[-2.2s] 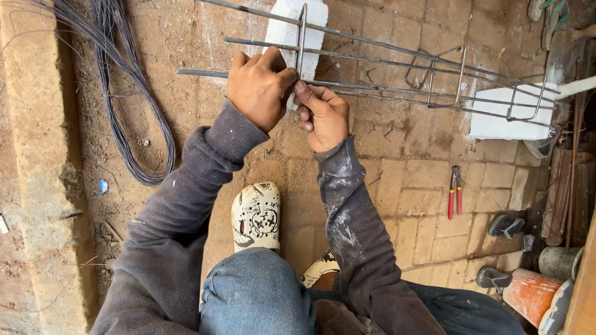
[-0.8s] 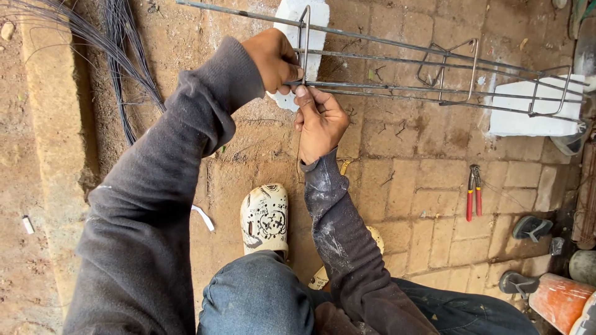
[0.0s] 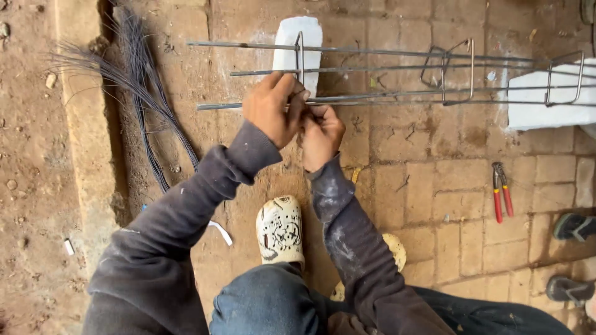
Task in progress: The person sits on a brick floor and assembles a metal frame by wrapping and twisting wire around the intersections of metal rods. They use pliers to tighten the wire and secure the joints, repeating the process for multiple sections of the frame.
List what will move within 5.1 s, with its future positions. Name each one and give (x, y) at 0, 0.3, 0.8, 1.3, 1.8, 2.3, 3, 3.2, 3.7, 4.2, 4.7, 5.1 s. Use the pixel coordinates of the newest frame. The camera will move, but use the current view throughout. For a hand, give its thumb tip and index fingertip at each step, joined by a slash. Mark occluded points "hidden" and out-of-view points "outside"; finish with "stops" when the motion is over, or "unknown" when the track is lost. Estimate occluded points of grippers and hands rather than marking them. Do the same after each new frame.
red-handled pliers: (501, 189) (501, 189) (501, 189) (501, 189) (501, 189) (501, 189) (486, 187) (492, 183) (500, 241) (384, 204) (332, 168) (330, 161)
piece of thin tie wire: (304, 104) (307, 134) (308, 102) (304, 102) (305, 105) (297, 128) (302, 113) (308, 115) (311, 115) (297, 129) (296, 150) (296, 156)
left hand: (301, 92)/(295, 93) (295, 108)/(309, 106) (301, 107)/(313, 82) (309, 105)/(313, 95) (313, 103)/(310, 74) (282, 109)/(312, 114) (311, 105)/(302, 118) (317, 107)/(297, 117) (313, 108)/(315, 112) (293, 131)/(300, 121) (294, 139)/(300, 128) (297, 145)/(299, 131)
right hand: (306, 112)/(305, 111) (308, 131)/(304, 132) (310, 108)/(319, 120) (312, 114)/(312, 108) (308, 100)/(303, 97) (423, 218)/(431, 215) (479, 195)/(494, 189) (488, 190)/(499, 181) (565, 224)/(570, 220) (398, 244)/(376, 216) (338, 204)/(323, 184) (339, 188)/(331, 183)

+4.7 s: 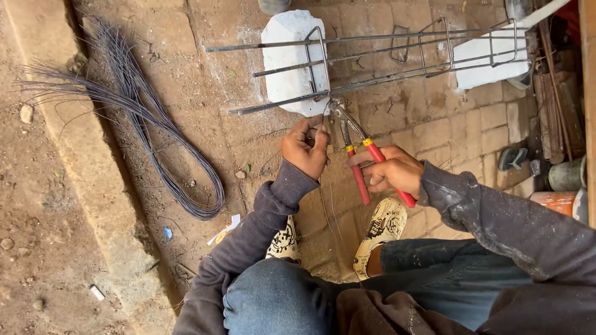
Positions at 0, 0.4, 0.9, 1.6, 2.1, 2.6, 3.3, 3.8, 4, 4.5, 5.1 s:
red-handled pliers: (361, 149) (357, 142) (326, 149) (349, 151) (339, 149) (344, 149) (463, 112) (453, 132) (424, 146) (443, 148) (443, 148)
piece of thin tie wire: (324, 140) (329, 144) (321, 106) (329, 97) hidden hidden (417, 122) (468, 92) (486, 81) (505, 76) (447, 80)
left hand: (322, 129)/(323, 119) (329, 134)/(327, 121) (326, 74)/(313, 79) (332, 67)/(320, 74) (333, 73)/(320, 77) (330, 70)/(318, 79) (438, 103)/(435, 114) (437, 93)/(436, 92) (499, 73)/(488, 65) (510, 75)/(508, 70) (448, 81)/(435, 80)
right hand: (375, 178)/(351, 165) (371, 165)/(359, 162) (317, 157)/(325, 157) (343, 176)/(350, 154) (336, 173)/(341, 168) (345, 168)/(349, 159) (466, 139)/(473, 118) (454, 144)/(456, 125) (428, 168)/(428, 146) (502, 95)/(497, 87) (453, 98)/(450, 89)

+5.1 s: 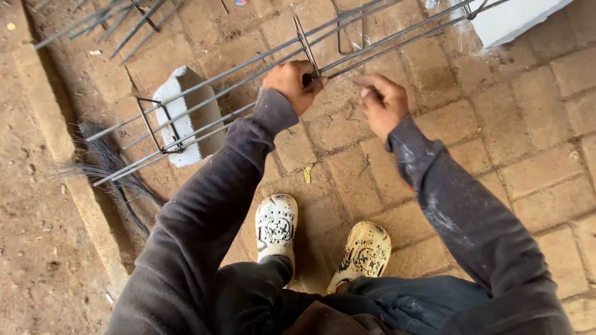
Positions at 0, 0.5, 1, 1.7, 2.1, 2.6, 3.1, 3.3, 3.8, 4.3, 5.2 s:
piece of thin tie wire: (326, 78) (318, 85) (321, 101) (315, 91) (316, 82) (318, 84) (324, 83) (326, 91) (316, 73) (315, 72) (302, 94)
left hand: (323, 81)/(311, 84) (302, 80)/(288, 42) (293, 76)/(289, 56) (321, 61)/(313, 64) (304, 92)/(295, 84) (313, 70)/(318, 70) (310, 61)/(308, 58) (317, 82)/(317, 73) (307, 76)/(308, 63) (307, 62)/(311, 59) (292, 39)/(292, 55)
right hand: (364, 93)/(356, 82) (324, 84)/(319, 80) (311, 63)/(318, 69) (319, 79)/(321, 81) (322, 75)/(324, 78) (321, 76)/(326, 83) (327, 79)/(324, 73) (335, 101)/(330, 100) (324, 78)/(320, 62) (312, 86)/(319, 82) (319, 82)/(312, 93)

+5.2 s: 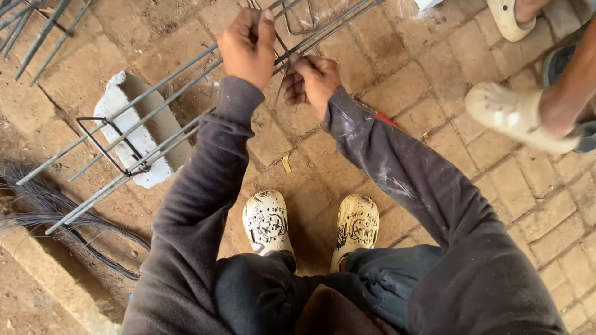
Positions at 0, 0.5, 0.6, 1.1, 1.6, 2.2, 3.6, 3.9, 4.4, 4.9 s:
red-handled pliers: (384, 118) (384, 118) (385, 121) (383, 113) (337, 122) (288, 99) (352, 91) (345, 92) (356, 96) (389, 124)
piece of thin tie wire: (283, 74) (284, 122) (289, 122) (285, 120) (290, 98) (287, 101) (327, 83) (315, 79) (315, 76) (338, 103)
left hand: (266, 14)/(267, 32) (310, 87)/(306, 79) (312, 88)/(311, 80) (293, 82)/(291, 70) (290, 85)/(290, 72) (288, 89)/(282, 70) (344, 64)/(352, 75) (330, 67)/(341, 76) (321, 57)/(335, 70) (332, 84)/(357, 85)
right hand: (298, 59)/(292, 72) (370, 136)/(384, 105) (369, 135)/(385, 104) (378, 126)/(382, 114) (387, 140)/(358, 124) (338, 123)/(336, 115) (367, 143)/(382, 120) (345, 140)/(354, 136) (361, 142)/(369, 127) (367, 160)/(369, 143)

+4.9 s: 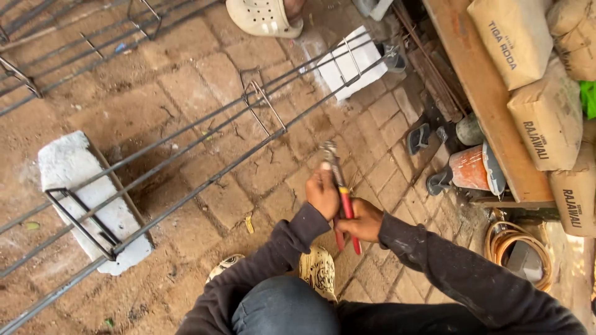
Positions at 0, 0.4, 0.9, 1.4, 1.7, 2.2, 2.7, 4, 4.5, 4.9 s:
red-handled pliers: (342, 190) (335, 204) (311, 176) stops
piece of thin tie wire: (321, 177) (294, 178) (350, 135) (419, 74) (386, 88) (369, 76) (372, 83) (373, 100) (365, 92) (369, 87)
left hand: (319, 163)/(333, 163) (295, 182)/(297, 172) (372, 137)/(382, 133) (420, 65)/(421, 66) (371, 81)/(369, 67) (380, 61)/(371, 51) (376, 73)/(372, 74) (370, 81)/(360, 85) (370, 80)/(359, 86) (372, 95)/(364, 88)
right hand: (341, 222)/(339, 207) (363, 226)/(337, 219) (349, 156)/(337, 134) (422, 84)/(420, 76) (392, 95)/(388, 87) (378, 94)/(376, 85) (368, 86)/(364, 81) (373, 86)/(365, 91) (369, 89)/(366, 88) (376, 82)/(373, 82)

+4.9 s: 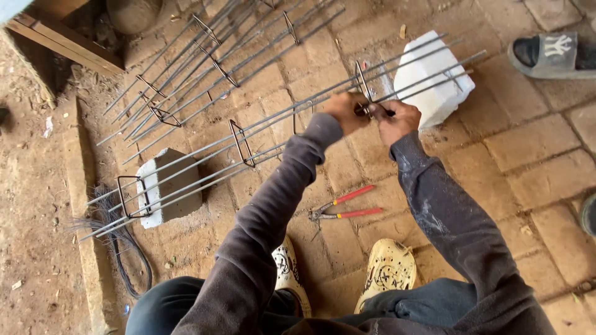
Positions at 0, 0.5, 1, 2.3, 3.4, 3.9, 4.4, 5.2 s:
red-handled pliers: (340, 208) (340, 208) (340, 208) (340, 208) (340, 208) (340, 208) (346, 209) (419, 151)
piece of thin tie wire: (367, 110) (364, 108) (367, 106) (365, 105) (366, 90) (350, 109) (355, 113) (370, 120)
left hand: (372, 119)/(367, 111) (363, 102)/(360, 103) (361, 100)/(359, 109) (363, 108)/(369, 94) (353, 83)/(357, 78) (336, 95)/(341, 90) (334, 114)/(335, 108) (367, 132)/(370, 114)
right hand: (371, 103)/(375, 103) (368, 103)/(372, 105) (366, 104)/(368, 107) (378, 110)/(381, 105) (378, 114)/(386, 105) (356, 167)/(361, 160) (360, 218)/(359, 200) (433, 187)/(422, 157)

